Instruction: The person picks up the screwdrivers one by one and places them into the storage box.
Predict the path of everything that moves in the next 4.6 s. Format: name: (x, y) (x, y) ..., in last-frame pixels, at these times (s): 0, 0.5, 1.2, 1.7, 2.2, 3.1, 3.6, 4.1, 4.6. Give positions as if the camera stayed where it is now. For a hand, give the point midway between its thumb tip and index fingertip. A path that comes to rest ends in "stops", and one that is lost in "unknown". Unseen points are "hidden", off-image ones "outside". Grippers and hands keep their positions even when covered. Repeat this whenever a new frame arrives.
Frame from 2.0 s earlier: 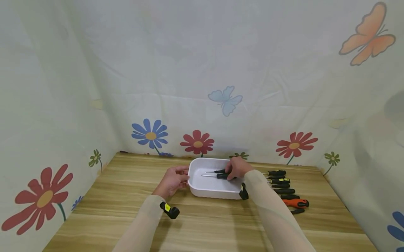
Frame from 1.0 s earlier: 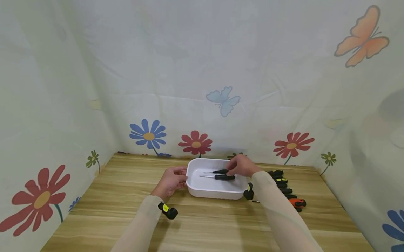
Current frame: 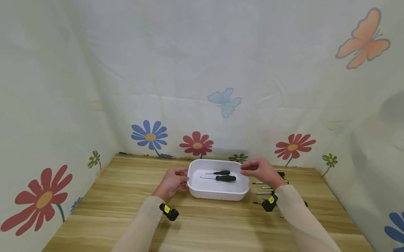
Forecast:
right hand: (236, 169) (245, 175) (259, 186) (272, 191) (280, 199) (291, 208) (291, 208) (290, 210) (289, 212)

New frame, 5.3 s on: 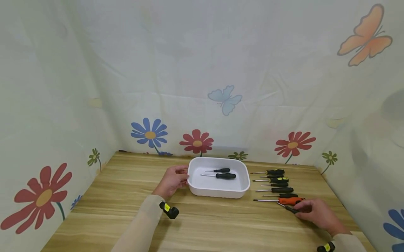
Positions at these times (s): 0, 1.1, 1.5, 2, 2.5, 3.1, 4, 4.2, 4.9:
small black screwdriver: (289, 208) (283, 196) (281, 191) (273, 184) (263, 180) (249, 175) (233, 173) (231, 173) (225, 175)
right hand: (288, 210) (282, 196) (277, 191) (271, 184) (262, 180) (249, 175) (233, 171) (230, 171) (223, 174)

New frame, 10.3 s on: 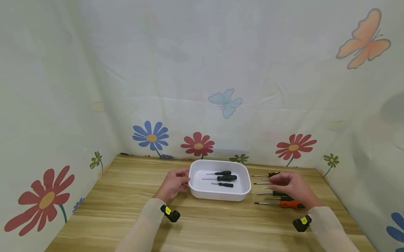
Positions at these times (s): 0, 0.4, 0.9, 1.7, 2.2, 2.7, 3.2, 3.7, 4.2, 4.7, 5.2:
orange-handled screwdriver: (286, 204) (286, 204) (286, 204) (286, 204) (286, 205) (286, 205) (287, 205) (287, 204) (287, 197) (287, 190) (278, 183)
right hand: (264, 182) (273, 187) (284, 196) (290, 200) (288, 201) (287, 203) (288, 205) (289, 204) (291, 198) (293, 189) (285, 182)

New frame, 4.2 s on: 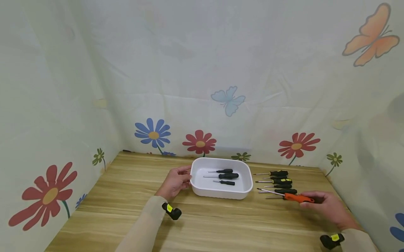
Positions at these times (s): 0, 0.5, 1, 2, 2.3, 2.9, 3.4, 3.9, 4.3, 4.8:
orange-handled screwdriver: (290, 197) (290, 190) (281, 182) (261, 177) (254, 176) (241, 177) (232, 178) (227, 180) (225, 180) (224, 182)
right hand: (293, 197) (295, 188) (287, 181) (266, 176) (259, 175) (244, 175) (236, 175) (230, 177) (228, 178) (227, 182)

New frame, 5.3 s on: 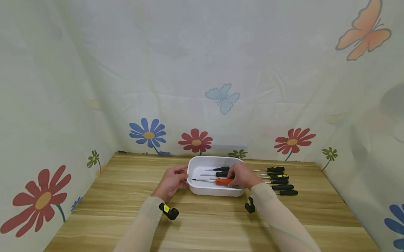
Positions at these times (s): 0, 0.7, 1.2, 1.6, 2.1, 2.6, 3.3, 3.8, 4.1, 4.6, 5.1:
right hand: (224, 182) (222, 183) (222, 182) (223, 178) (226, 175) (235, 171) (249, 174) (263, 178) (271, 180) (277, 184) (282, 186)

